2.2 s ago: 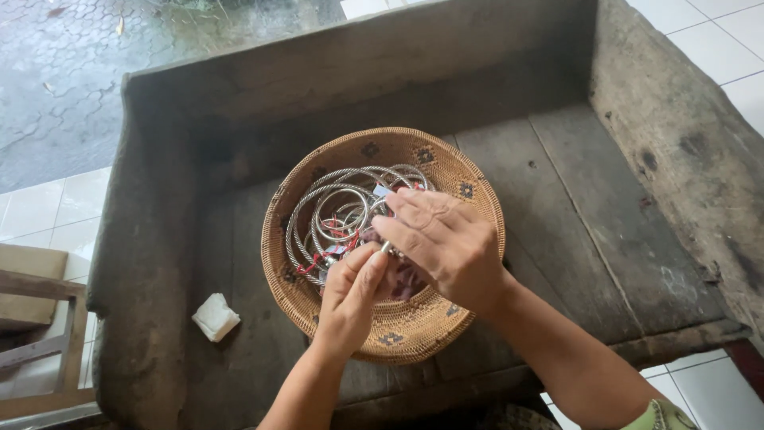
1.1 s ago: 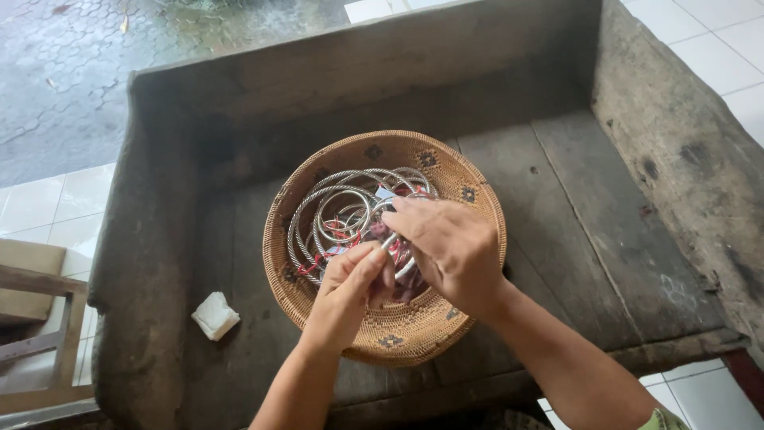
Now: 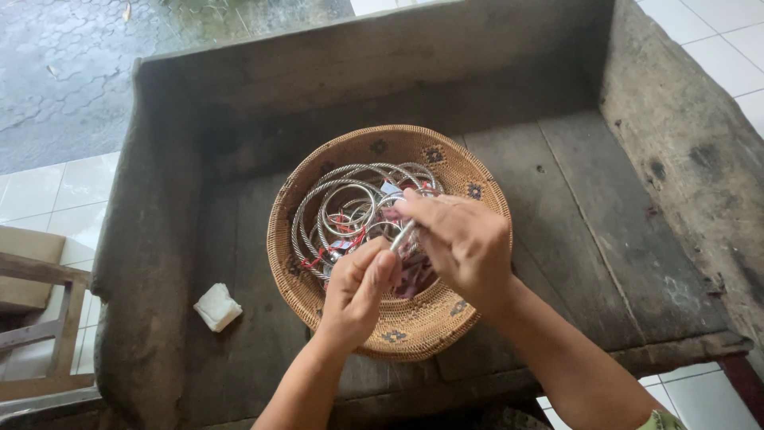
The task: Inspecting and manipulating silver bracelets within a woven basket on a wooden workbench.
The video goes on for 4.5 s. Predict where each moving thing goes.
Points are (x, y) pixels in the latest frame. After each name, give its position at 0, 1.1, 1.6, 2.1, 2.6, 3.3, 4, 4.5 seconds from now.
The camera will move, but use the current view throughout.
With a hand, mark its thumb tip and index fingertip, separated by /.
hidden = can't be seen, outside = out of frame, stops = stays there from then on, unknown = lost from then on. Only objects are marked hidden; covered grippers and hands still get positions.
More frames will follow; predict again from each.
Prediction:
silver bangle with red string: (402, 239) (399, 233) (358, 236) (368, 239) (361, 242) (361, 236) (368, 239) (367, 228)
small purple polishing cloth: (396, 217) (415, 219) (384, 266) (392, 260) (386, 278) (392, 261) (384, 271) (384, 262)
left hand: (384, 250)/(400, 283) (373, 250)/(395, 272) (344, 224)/(350, 180) (377, 237)/(374, 201) (346, 224)/(366, 192) (373, 237)/(364, 191) (333, 213)/(378, 192) (371, 233)/(359, 191)
right hand: (415, 221)/(394, 202) (412, 225)/(404, 206) (379, 275)/(366, 252) (382, 262)/(376, 258) (377, 289)/(365, 273) (385, 271)/(374, 261) stops

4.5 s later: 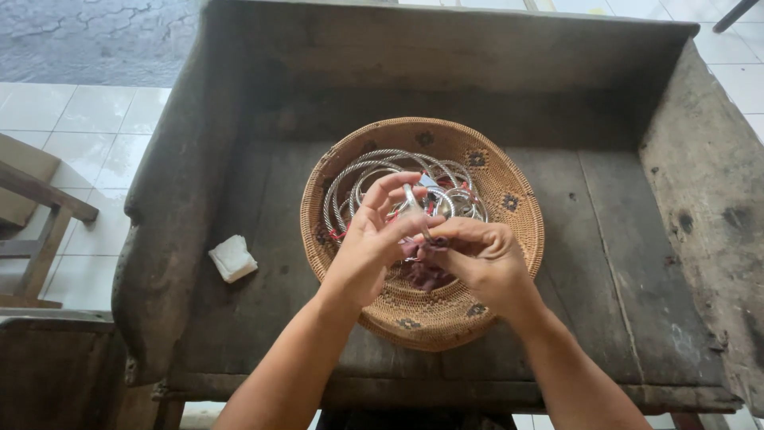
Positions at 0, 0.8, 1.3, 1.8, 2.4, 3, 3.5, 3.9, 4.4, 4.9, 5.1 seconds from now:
silver bangle with red string: (418, 214) (405, 209) (408, 215) (410, 219) (441, 221) (450, 215) (453, 230) (476, 235) (471, 233) (456, 236) (471, 234)
small purple polishing cloth: (426, 251) (426, 234) (427, 243) (423, 245) (476, 212) (473, 202) (450, 199) (455, 221) (460, 225) (466, 222) (469, 221)
left hand: (426, 219)/(415, 176) (403, 194)/(405, 173) (426, 209)/(419, 186) (403, 196)/(410, 181) (428, 213)/(441, 214) (432, 223)/(442, 232) (453, 242)/(445, 270) (470, 269)/(467, 282) (473, 261)/(461, 285) (455, 247)/(454, 272) (463, 260)/(450, 279)
right hand: (421, 255)/(416, 246) (428, 242)/(409, 219) (431, 235)/(418, 226) (426, 243)/(413, 233) (478, 208)/(465, 203) (477, 204)/(468, 175) (458, 235)/(445, 205) (452, 227)/(434, 214) (467, 218)/(448, 207) (459, 243)/(448, 207) (487, 220)/(462, 201)

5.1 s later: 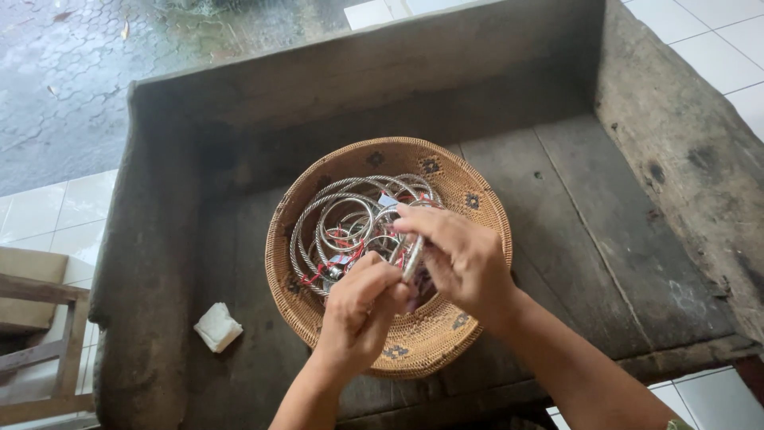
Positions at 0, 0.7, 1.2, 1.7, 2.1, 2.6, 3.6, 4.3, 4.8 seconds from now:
silver bangle with red string: (412, 258) (354, 257) (369, 259) (365, 267) (361, 257) (387, 274) (385, 266) (364, 248) (385, 260)
small purple polishing cloth: (407, 245) (388, 289) (392, 281) (381, 297) (435, 225) (411, 252) (408, 247) (431, 226) (405, 253)
left hand: (406, 288)/(404, 306) (337, 237)/(350, 199) (383, 260)/(383, 222) (334, 236)/(365, 208) (319, 228)/(369, 207) (370, 256)/(402, 214) (415, 316)/(385, 219) (393, 294)/(349, 197) (409, 301)/(377, 216)
right hand: (422, 241)/(397, 225) (375, 300)/(365, 285) (379, 294)/(365, 285) (375, 306)/(357, 295) (429, 216)/(427, 201) (406, 254)/(399, 239) (400, 251)/(395, 250) (437, 227)/(409, 208) (393, 255)/(390, 243)

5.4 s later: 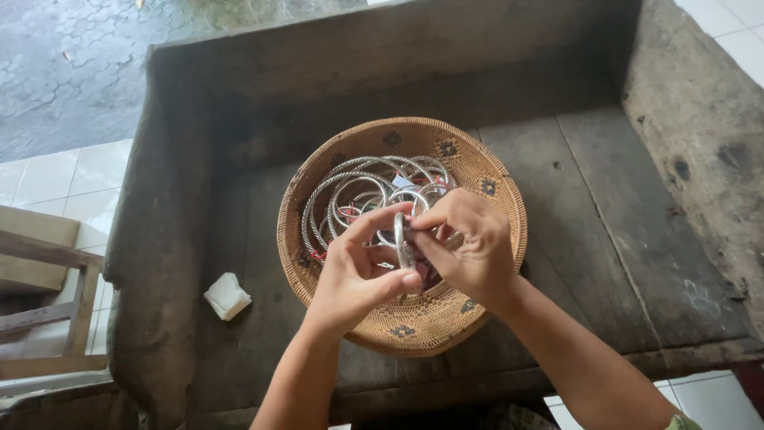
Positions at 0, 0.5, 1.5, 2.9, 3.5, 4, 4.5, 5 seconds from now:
silver bangle with red string: (402, 246) (412, 260) (417, 260) (403, 255) (415, 255) (404, 268) (411, 251) (415, 264)
small purple polishing cloth: (418, 236) (403, 244) (428, 249) (414, 236) (425, 246) (413, 249) (419, 238) (426, 251)
left hand: (422, 281)/(407, 206) (406, 272)/(425, 236) (430, 297)/(422, 213) (412, 282)/(414, 215) (436, 301)/(413, 208) (403, 267)/(428, 242) (429, 303)/(407, 190) (434, 307)/(418, 211)
right hand: (411, 230)/(411, 227) (408, 241)/(411, 245) (401, 234)/(408, 225) (411, 224)/(421, 223) (404, 237)/(412, 222) (406, 235)/(417, 242) (405, 230)/(421, 226) (408, 235)/(418, 231)

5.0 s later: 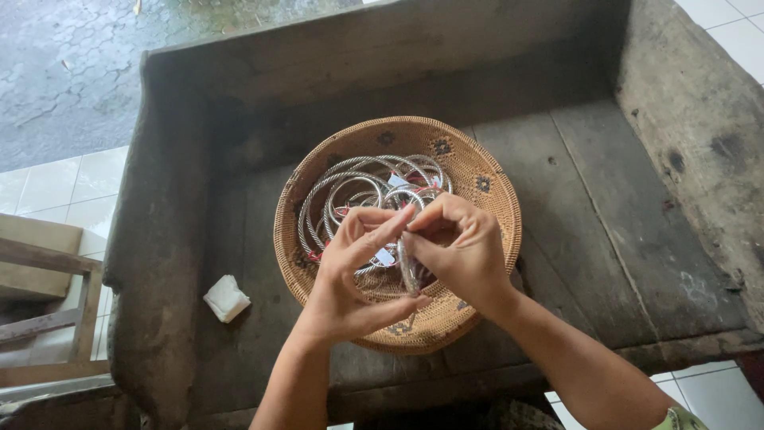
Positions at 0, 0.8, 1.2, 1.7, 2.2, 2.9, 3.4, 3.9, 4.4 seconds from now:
silver bangle with red string: (408, 263) (391, 273) (394, 277) (398, 261) (399, 257) (408, 264) (408, 267) (401, 260) (394, 257)
small purple polishing cloth: (420, 250) (398, 249) (398, 248) (411, 247) (415, 244) (422, 257) (418, 253) (414, 247) (406, 242)
left hand: (428, 304)/(409, 210) (377, 249)/(415, 262) (394, 271)/(415, 269) (408, 310)/(411, 226) (416, 305)/(403, 205) (425, 294)/(409, 226) (415, 278)/(414, 237) (421, 310)/(398, 214) (402, 301)/(408, 218)
right hand: (402, 234)/(412, 229) (405, 247)/(406, 253) (403, 250)/(403, 261) (401, 241)/(416, 235) (398, 232)/(414, 226) (398, 241)/(410, 236) (386, 245)/(396, 250) (402, 235)/(412, 228) (395, 234)/(415, 234)

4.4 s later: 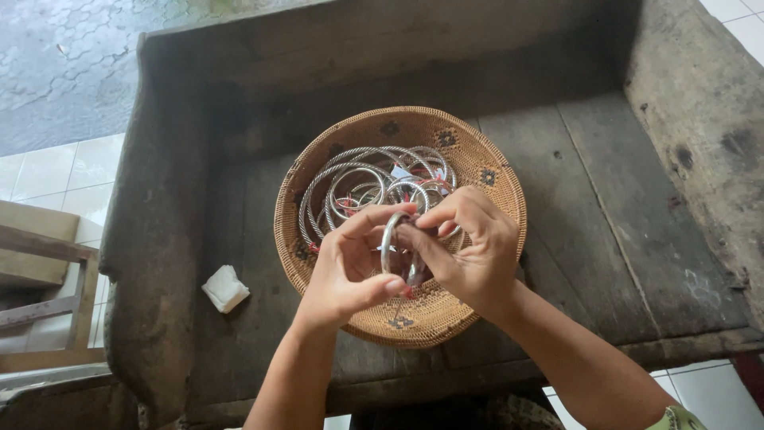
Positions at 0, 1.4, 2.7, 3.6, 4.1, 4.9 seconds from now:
silver bangle with red string: (399, 251) (408, 249) (404, 274) (404, 261) stops
left hand: (407, 296)/(413, 211) (430, 275)/(397, 207) (394, 297)/(422, 235) (419, 316)/(416, 223) (418, 311)/(405, 209) (418, 313)/(400, 212)

